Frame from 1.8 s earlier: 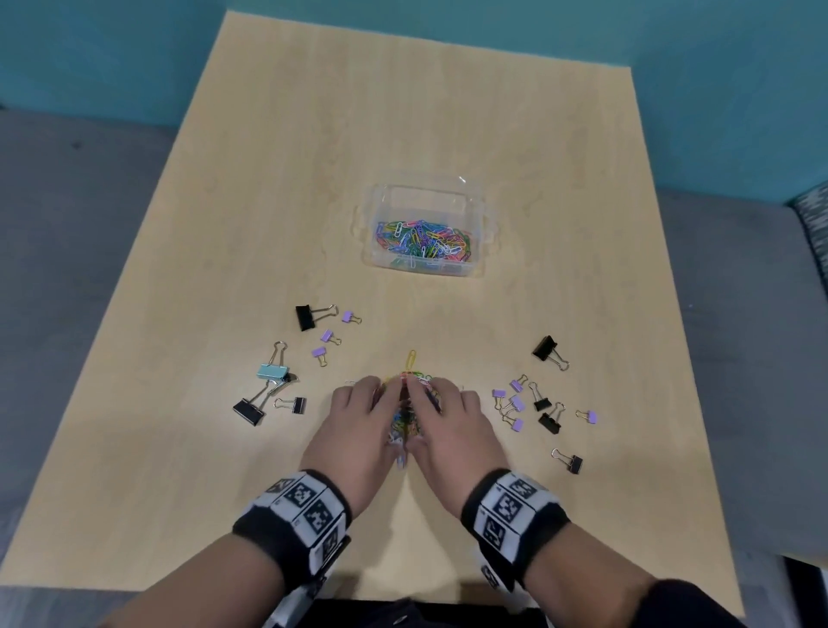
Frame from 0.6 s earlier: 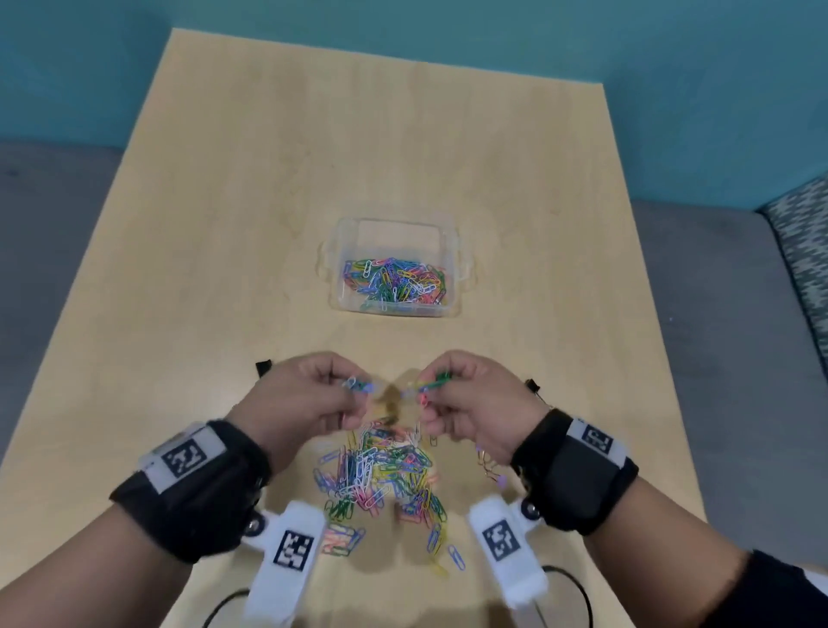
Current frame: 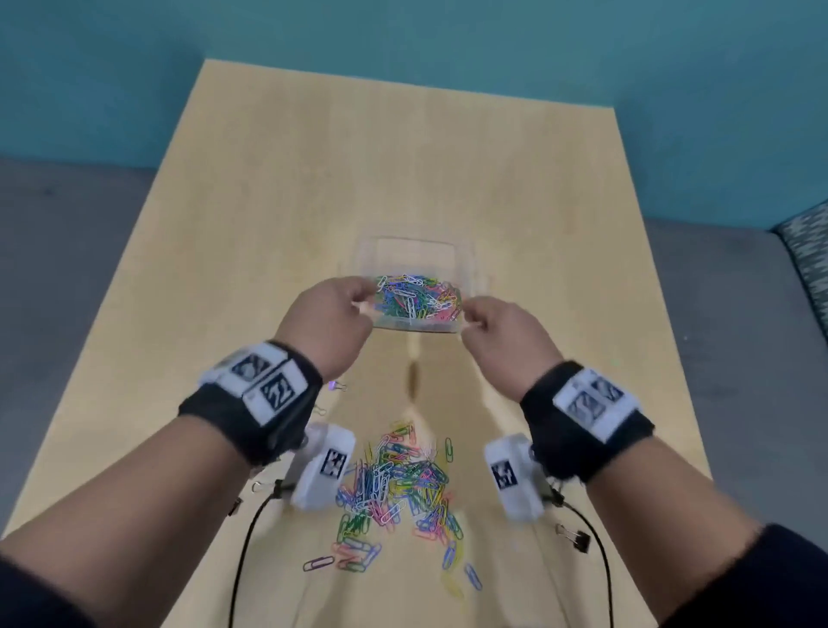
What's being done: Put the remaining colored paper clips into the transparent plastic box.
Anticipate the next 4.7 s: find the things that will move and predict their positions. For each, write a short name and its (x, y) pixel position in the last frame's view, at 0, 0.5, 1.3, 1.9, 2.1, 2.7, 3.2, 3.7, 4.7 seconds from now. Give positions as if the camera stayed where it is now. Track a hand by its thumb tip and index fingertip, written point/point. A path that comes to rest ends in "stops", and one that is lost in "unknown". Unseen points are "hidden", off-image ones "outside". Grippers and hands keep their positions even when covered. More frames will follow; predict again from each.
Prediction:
bunch of colored paper clips: (395, 492) (404, 510) (394, 480) (400, 493) (405, 495) (405, 495) (395, 534) (400, 522) (396, 488)
left hand: (357, 315)/(375, 286) (363, 532)/(381, 492) (357, 485)/(376, 477) (366, 468)/(374, 466) (376, 374)/(377, 366) (371, 349)/(376, 337) (349, 562)/(357, 534) (364, 551)/(362, 523) (365, 474)/(375, 476)
right hand: (469, 331)/(456, 319) (455, 540)/(430, 488) (434, 504)/(409, 468) (434, 466)/(427, 464) (445, 375)/(446, 368) (463, 359)/(442, 347) (464, 547)/(428, 506) (447, 539)/(436, 529) (451, 492)/(419, 479)

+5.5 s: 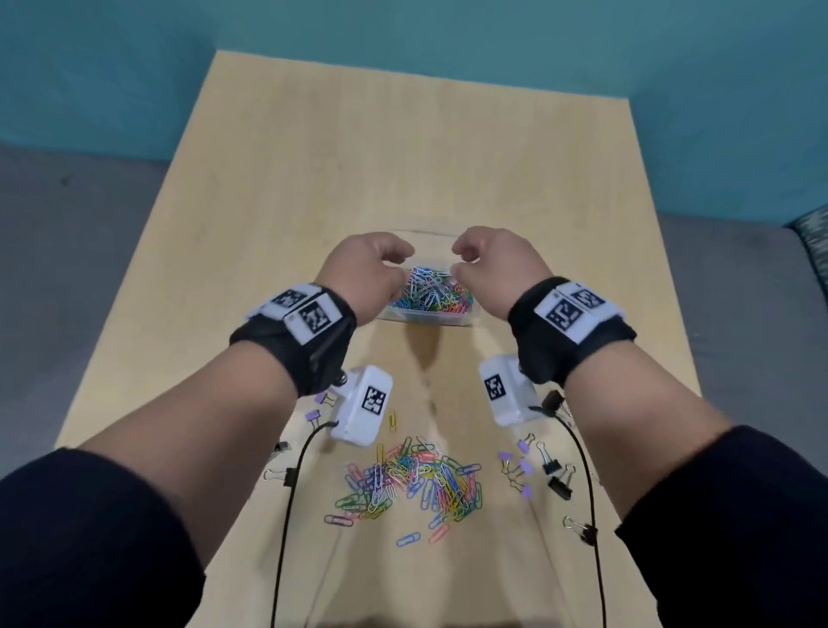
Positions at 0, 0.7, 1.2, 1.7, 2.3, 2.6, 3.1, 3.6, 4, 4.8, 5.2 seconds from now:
bunch of colored paper clips: (414, 482) (400, 503) (404, 485) (411, 486) (411, 489) (411, 489) (420, 498) (409, 499) (409, 495) (413, 475) (420, 478)
left hand: (405, 274)/(415, 258) (357, 529)/(366, 487) (389, 487)/(403, 468) (383, 461)/(395, 448) (388, 375)/(392, 369) (411, 272)/(419, 258) (388, 461)/(402, 439) (377, 572)/(387, 572) (388, 528)/(381, 458) (378, 462)/(388, 464) (386, 395)/(381, 389)
right hand: (459, 269)/(452, 259) (458, 550)/(437, 491) (426, 495)/(409, 465) (448, 470)/(437, 467) (463, 372)/(467, 357) (454, 272)/(458, 260) (455, 485)/(432, 441) (471, 593)/(453, 580) (431, 540)/(436, 460) (453, 461)/(435, 461) (459, 395)/(464, 394)

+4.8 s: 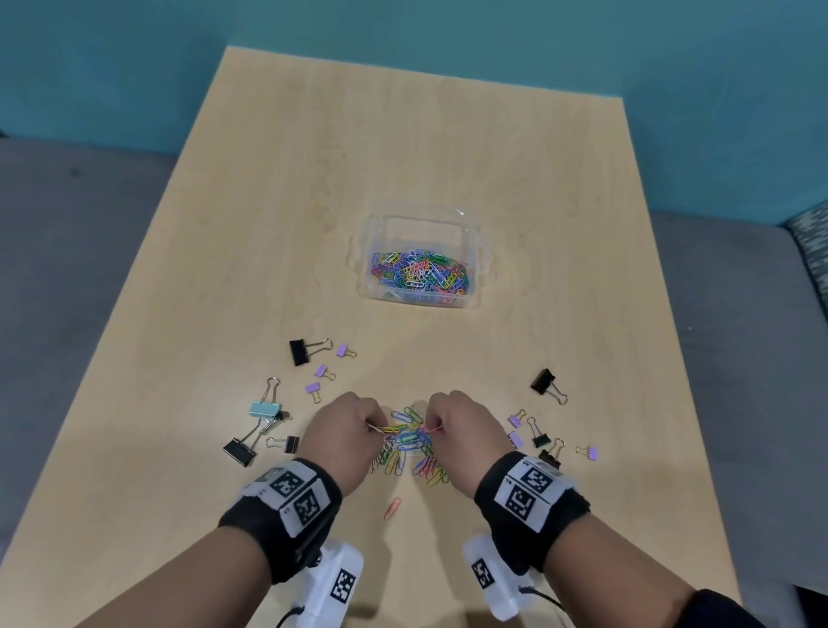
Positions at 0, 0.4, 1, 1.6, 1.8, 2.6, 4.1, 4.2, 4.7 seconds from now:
bunch of colored paper clips: (408, 443) (414, 444) (414, 444) (408, 464) (409, 464) (409, 445) (413, 464) stops
left hand: (374, 431)/(385, 432) (383, 365)/(379, 358) (362, 314)/(377, 296) (363, 500)/(386, 494) (383, 553)/(405, 550) (383, 452)/(396, 446) (379, 324)/(391, 307) (386, 399)/(401, 385) (367, 517)/(370, 525)
right hand: (446, 431)/(429, 431) (452, 367)/(456, 363) (478, 326)/(460, 309) (472, 527)/(440, 502) (440, 568)/(412, 559) (438, 457)/(419, 441) (481, 316)/(463, 309) (474, 392)/(449, 382) (481, 539)/(462, 531)

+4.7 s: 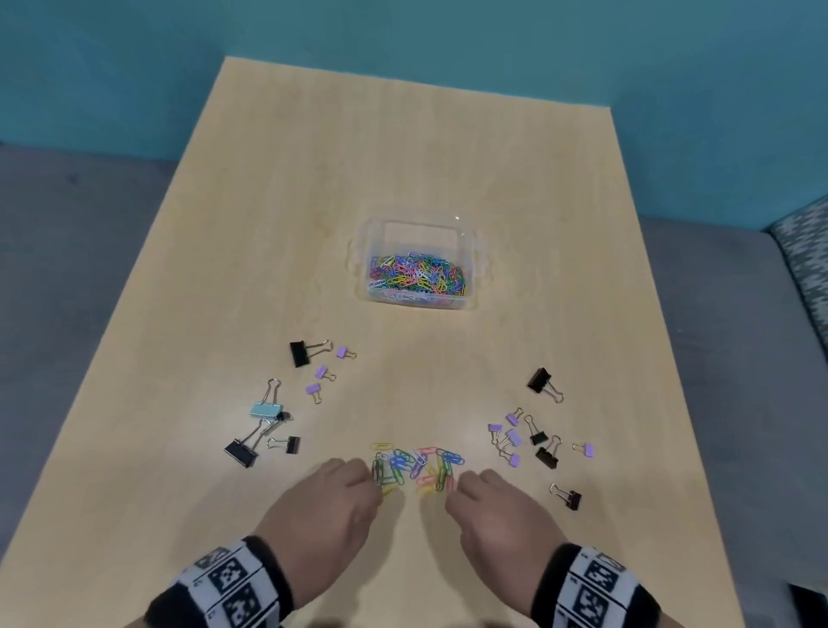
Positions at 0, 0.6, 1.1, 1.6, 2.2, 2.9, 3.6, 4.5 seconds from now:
bunch of colored paper clips: (415, 467) (411, 453) (415, 440) (417, 437) (417, 437) (417, 446) stops
left hand: (370, 515)/(373, 524) (394, 483)/(395, 424) (387, 437)/(407, 436) (386, 409)/(390, 402) (375, 301)/(389, 285) (384, 458)/(404, 453) (380, 417)/(384, 415) (395, 453)/(386, 416)
right hand: (482, 536)/(463, 529) (422, 481)/(432, 418) (442, 435)/(425, 430) (459, 407)/(452, 400) (480, 302)/(468, 297) (446, 456)/(421, 439) (461, 428)/(454, 427) (446, 463)/(448, 431)

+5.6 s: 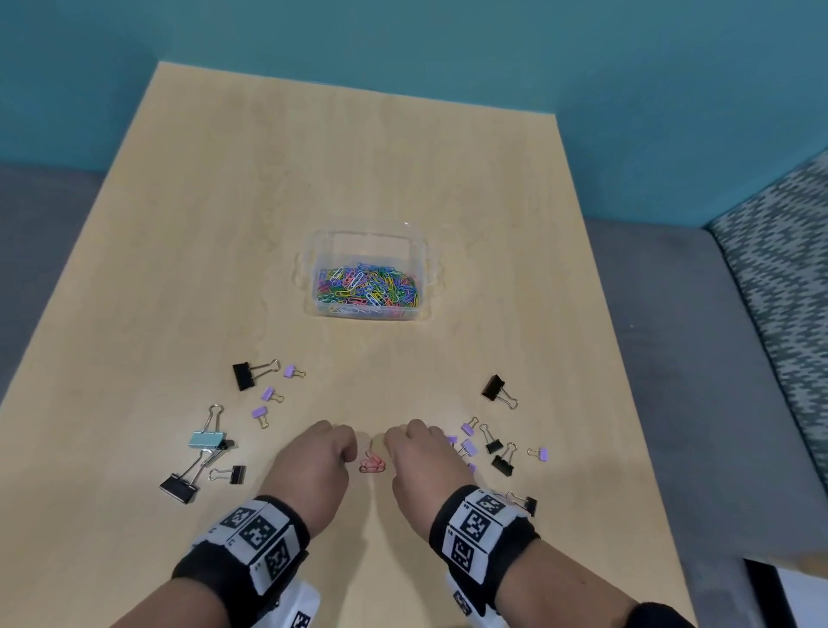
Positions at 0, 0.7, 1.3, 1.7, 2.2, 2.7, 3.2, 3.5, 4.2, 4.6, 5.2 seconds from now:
bunch of colored paper clips: (371, 461) (371, 461) (371, 461) (371, 461) (371, 461) (371, 461) (371, 461) (374, 463) (357, 457) (352, 464) (340, 476)
left hand: (327, 460)/(349, 461) (346, 269)/(346, 255) (353, 466)/(353, 443) (353, 464)/(346, 462) (313, 477)/(313, 471) (342, 480)/(341, 485) (318, 454)/(328, 449) (369, 451)/(349, 452) (337, 464)/(337, 464) (308, 434)/(309, 443) (339, 443)/(330, 447)
right hand: (414, 468)/(395, 453) (401, 253)/(406, 241) (403, 469)/(403, 459) (417, 475)/(408, 475) (438, 471)/(432, 468) (423, 471)/(418, 474) (429, 461)/(420, 454) (381, 455)/(389, 455) (381, 465)/(379, 468) (413, 454)/(405, 437) (350, 463)/(368, 476)

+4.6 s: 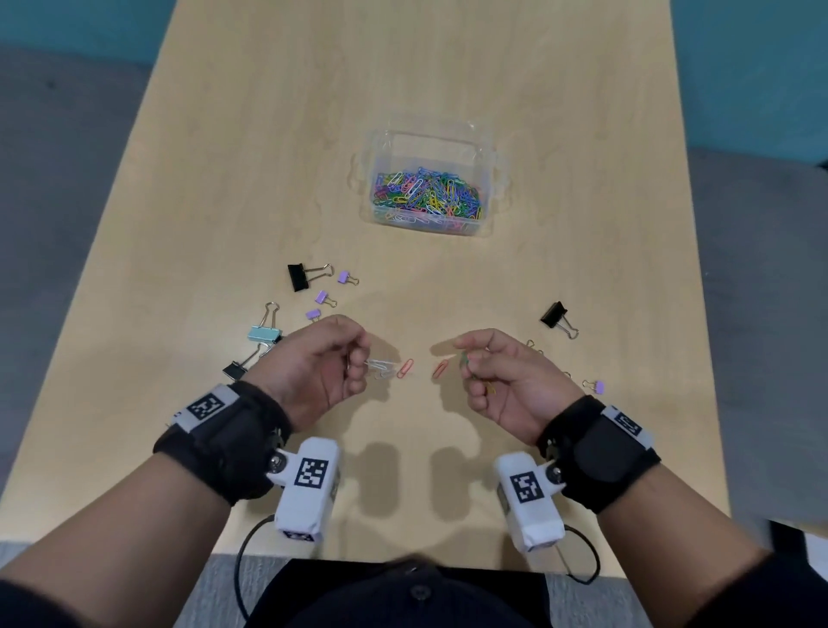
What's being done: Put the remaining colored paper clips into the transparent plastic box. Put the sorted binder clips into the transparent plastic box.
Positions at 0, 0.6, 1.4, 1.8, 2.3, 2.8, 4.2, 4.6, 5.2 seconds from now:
bunch of colored paper clips: (406, 369) (394, 379) (481, 330) (488, 318) (499, 304) (510, 288) hidden hidden hidden
left hand: (364, 335)/(365, 343) (393, 349)/(385, 350) (381, 364)/(386, 368) (386, 363)/(398, 361) (410, 362)/(402, 364) (410, 363)/(432, 359) (456, 178)/(468, 176) (273, 229)/(279, 217) (295, 279)/(292, 268)
right hand: (467, 368)/(460, 350) (404, 368)/(421, 382) (472, 311)/(466, 307) (444, 319)/(447, 312) (452, 317)/(442, 319) (511, 275)/(506, 268) (610, 374)/(609, 351) (564, 324)/(549, 309) (624, 365)/(640, 378)

